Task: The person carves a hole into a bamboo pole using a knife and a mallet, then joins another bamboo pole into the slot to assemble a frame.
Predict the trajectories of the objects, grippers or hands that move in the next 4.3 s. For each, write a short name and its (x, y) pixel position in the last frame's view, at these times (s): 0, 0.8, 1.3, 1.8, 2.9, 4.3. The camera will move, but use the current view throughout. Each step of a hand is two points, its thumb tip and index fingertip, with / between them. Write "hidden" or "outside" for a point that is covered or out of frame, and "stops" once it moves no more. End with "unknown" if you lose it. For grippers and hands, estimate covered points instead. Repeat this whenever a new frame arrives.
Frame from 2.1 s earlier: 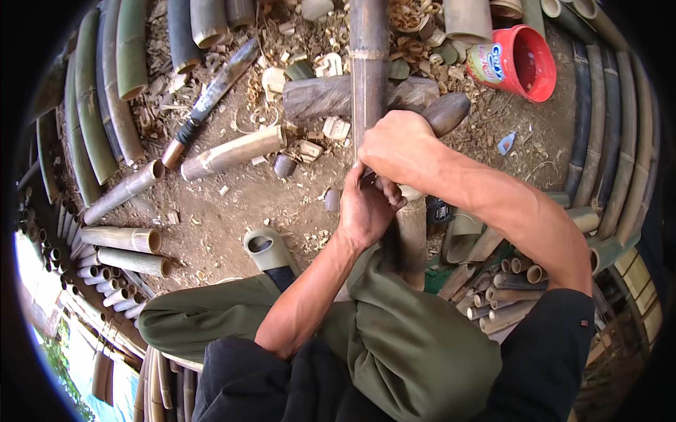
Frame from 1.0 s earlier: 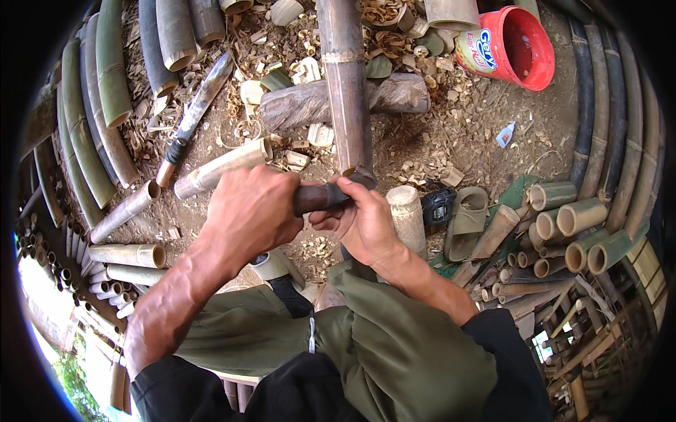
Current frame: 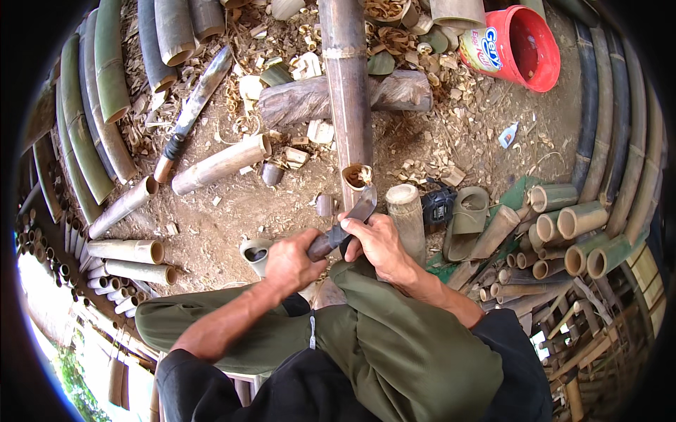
curved carving knife with dark handle: (340, 232) (471, 156) (472, 141) (472, 141) hidden (464, 125)
short tan bamboo tube: (221, 165) (210, 164) (235, 199) (380, 249) (396, 279) (373, 275)
thick pale bamboo mallet: (407, 222) (407, 222) (409, 213) (418, 220) (469, 258) (401, 204)
left hand: (323, 259)/(318, 240) (247, 153)/(240, 129) (248, 149)/(231, 96) (403, 232)/(404, 178) (403, 253)/(422, 226) (426, 263)/(408, 215)
right hand: (345, 220)/(339, 220) (465, 129)/(476, 133) (408, 250)/(431, 231) (408, 273)/(430, 245) (420, 337)/(459, 296) (457, 135)/(472, 122)

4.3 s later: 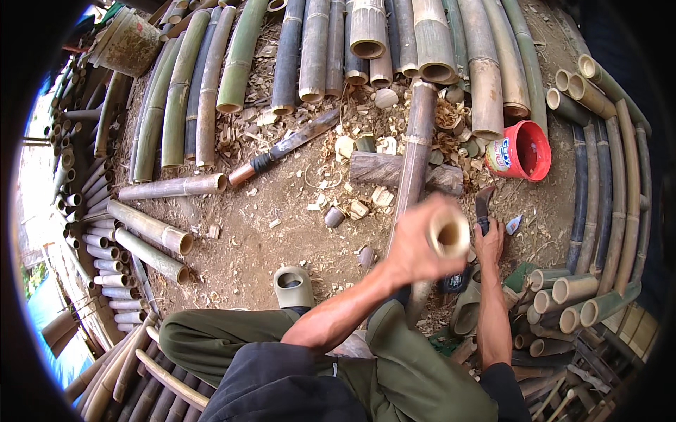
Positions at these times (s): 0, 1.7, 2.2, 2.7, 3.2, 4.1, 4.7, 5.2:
curved carving knife with dark handle: (483, 214) (399, 267) (427, 257) (448, 205) (437, 272) (456, 234) (468, 231) (434, 278)
long bamboo pole with carved hole: (415, 158) (415, 158) (415, 158) (415, 158) (415, 158) (413, 185) (409, 192) (410, 192)
short tan bamboo tube: (441, 243) (272, 222) stops
left hand: (465, 256)/(459, 219) (394, 266)/(389, 268) (422, 246)/(415, 267) (409, 238)/(436, 250) (424, 300)/(418, 275) (415, 249)/(396, 233) (413, 247)/(400, 234) (409, 248)/(405, 230)
right hand: (476, 225)/(488, 216) (389, 279)/(395, 264) (422, 272)/(424, 253) (423, 238)/(427, 237) (458, 278)/(467, 256) (434, 234)/(442, 222) (470, 218)/(471, 219) (415, 284)/(424, 275)

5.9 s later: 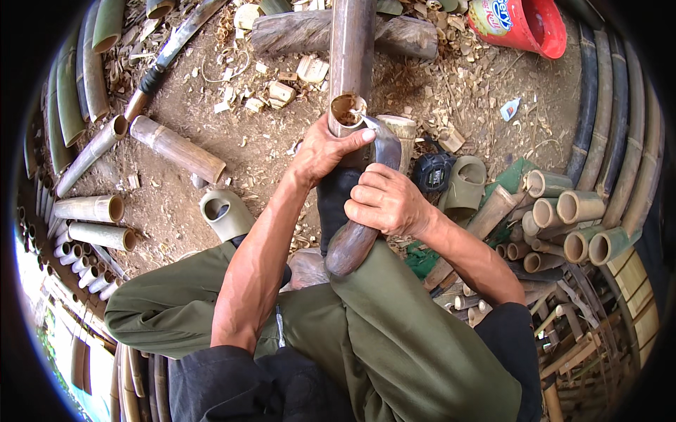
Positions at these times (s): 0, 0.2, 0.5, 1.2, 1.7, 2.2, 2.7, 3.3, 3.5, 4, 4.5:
curved carving knife with dark handle: (372, 195) (382, 183) (374, 202) (354, 179) (390, 70) (382, 69) (467, 85) (476, 105) stops
long bamboo pole with carved hole: (351, 63) (353, 63) (351, 59) (352, 52) (350, 47) (350, 37) stops
short tan bamboo tube: (177, 149) (177, 149) (177, 149) (177, 149) (177, 149) (177, 149) (180, 142) (263, 226) (247, 187) (387, 139) (380, 160)
thick pale bamboo mallet: (399, 142) (399, 142) (399, 142) (399, 142) (399, 142) (399, 142) (399, 142) (399, 142) (426, 196) (584, 318) (572, 359)
left hand: (374, 134)/(360, 118) (381, 133)/(362, 116) (356, 138)/(354, 116) (356, 125)/(357, 125) (366, 113)/(351, 122) (283, 160)/(276, 133) (205, 149)/(212, 120) (316, 185)/outside (311, 161)/(303, 39) (390, 153)/(414, 83) (403, 181)/(432, 103)
right hand: (359, 218)/(357, 209) (370, 207)/(366, 198) (367, 223)/(361, 211) (356, 206)/(355, 199) (395, 66)/(407, 61) (402, 63)/(407, 56) (460, 103)/(485, 79) (384, 225)/(415, 205) (402, 246)/(434, 215) (461, 346)/(530, 281) (434, 366)/(556, 338)

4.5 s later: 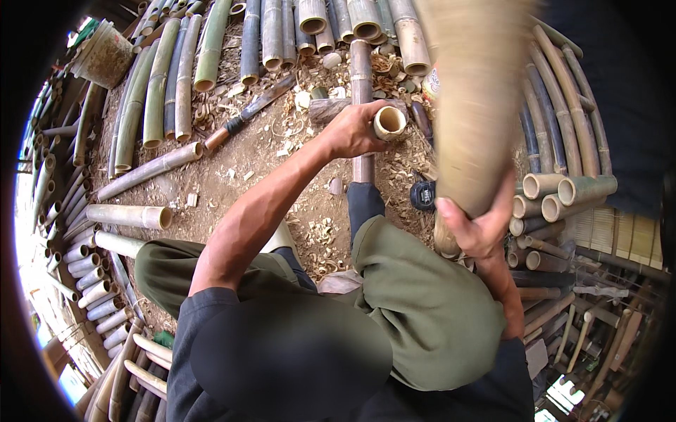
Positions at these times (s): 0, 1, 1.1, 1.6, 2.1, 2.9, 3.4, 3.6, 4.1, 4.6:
long bamboo pole with carved hole: (362, 100) (362, 100) (362, 100) (362, 100) (362, 100) (362, 100) (362, 100) (356, 151) (325, 148) (335, 127)
short tan bamboo tube: (386, 124) (393, 131) (390, 130) (391, 134) (385, 134) (393, 140) (393, 140) (393, 140) (290, 139) (322, 81)
thick pale bamboo mallet: (475, 116) (426, 137) (440, 129) (508, 135) (457, 141) (420, 230) stops
long plain brown bamboo pole: (149, 171) (149, 171) (149, 171) (149, 171) (149, 171) (149, 157) (428, 52) (501, 89) (395, 143) (369, 148)
left hand: (399, 150)/(403, 115) (401, 150)/(406, 121) (398, 154)/(403, 124) (400, 154)/(407, 122) (368, 142)/(370, 110) (171, 138)/(177, 135) (431, 185)/(391, 137) (375, 191)/(344, 179) (346, 210)/(323, 203) (350, 173)/(323, 171)
right hand: (444, 203)/(487, 142) (424, 194)/(451, 149) (434, 195)/(459, 151) (447, 216)/(470, 173) (442, 206)/(456, 171) (456, 247)/(468, 233) (457, 92)/(446, 57) (475, 99)/(464, 87) (394, 189)/(385, 183) (368, 196)/(374, 186)

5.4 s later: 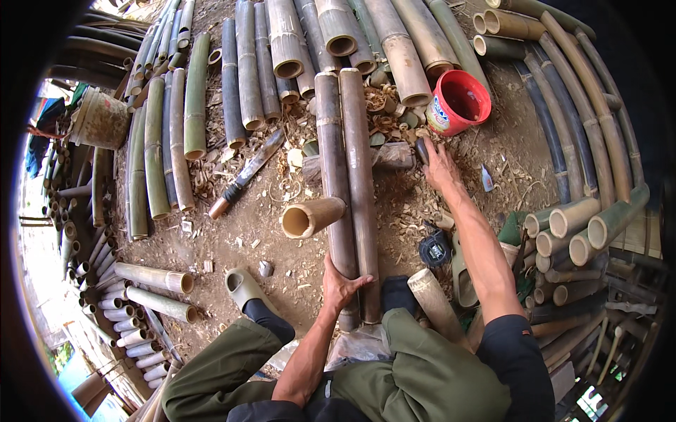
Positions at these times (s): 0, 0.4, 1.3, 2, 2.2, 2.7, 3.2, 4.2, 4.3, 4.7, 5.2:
curved carving knife with dark handle: (427, 158) (501, 189) (502, 282) (473, 263) (460, 255) (445, 248) (440, 259) (385, 215) (382, 213) (433, 194) (422, 197)
long bamboo pole with carved hole: (335, 190) (332, 189) (337, 206) (335, 196) (337, 182) (340, 220) (339, 211) (334, 178) (335, 180) (335, 183) (155, 221)
short tan bamboo tube: (313, 216) (314, 207) (320, 186) (325, 188) (327, 197) (322, 184) (322, 183) (323, 226) (323, 228) (307, 223) (249, 236)
long plain brown bamboo pole: (361, 190) (356, 191) (360, 211) (359, 195) (359, 190) (363, 228) (362, 221) (358, 180) (359, 180) (357, 184) (350, 204)
left hand: (371, 278)/(329, 249) (369, 276)/(328, 244) (371, 268)/(331, 236) (369, 272)/(330, 238) (370, 273)/(329, 237) (370, 271)/(331, 240) (370, 271)/(330, 237) (371, 283)/(329, 245) (371, 283)/(329, 246) (367, 271)/(337, 248) (222, 296)/(217, 265)
right hand: (425, 170)/(425, 135) (503, 204)/(517, 176) (502, 276)/(497, 246) (467, 260)/(462, 243) (456, 244)/(449, 239) (442, 233)/(437, 232) (431, 243)/(428, 240) (384, 222)/(380, 211) (384, 222)/(381, 211) (441, 200)/(438, 186) (278, 206)/(263, 177)

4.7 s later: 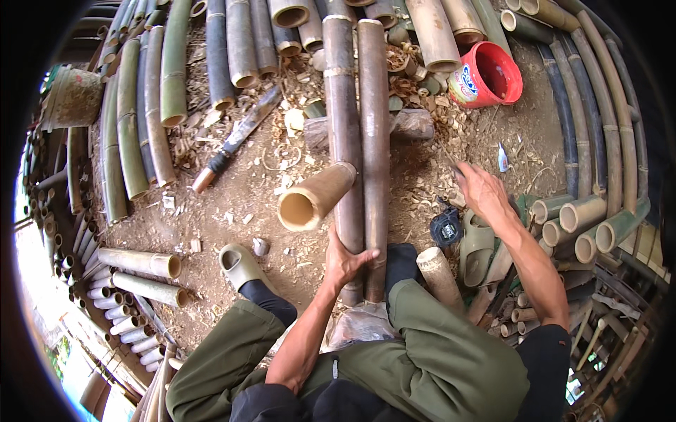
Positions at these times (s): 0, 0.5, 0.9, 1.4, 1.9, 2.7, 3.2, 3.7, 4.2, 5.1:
long bamboo pole with carved hole: (344, 148) (117, 222) (169, 252) (171, 243) (280, 182) (298, 176) (296, 162) (200, 152) (214, 159) (214, 159)
short tan bamboo tube: (316, 197) (249, 216) (190, 234) (256, 208) (360, 183) (373, 178) (340, 166) (157, 147) (166, 145) (166, 145)
long plain brown bamboo pole: (375, 153) (387, 190) (387, 190) (387, 190) (387, 190) (387, 190) (387, 190) (387, 190) (381, 230) (400, 203)
machete with black-wrapped wooden handle: (238, 137) (238, 137) (245, 142) (403, 189) (481, 173) (464, 184) (531, 135) (525, 114) (539, 237) (485, 216)
left hand: (377, 249)/(343, 221) (226, 307)/(212, 257) (215, 283)/(198, 264) (210, 324)/(231, 272) (306, 294)/(298, 247) (323, 290)/(310, 245) (332, 281)/(271, 218) (210, 145)/(179, 137) (388, 202)/(367, 188) (411, 208)/(370, 184)
right hand: (463, 180)/(461, 165) (280, 174)/(261, 139) (217, 165)/(224, 154) (391, 212)/(400, 164) (480, 196)/(477, 167) (468, 196)/(464, 176) (557, 168)/(556, 158) (539, 132)/(550, 125) (529, 281)/(536, 262) (459, 272)/(500, 246)

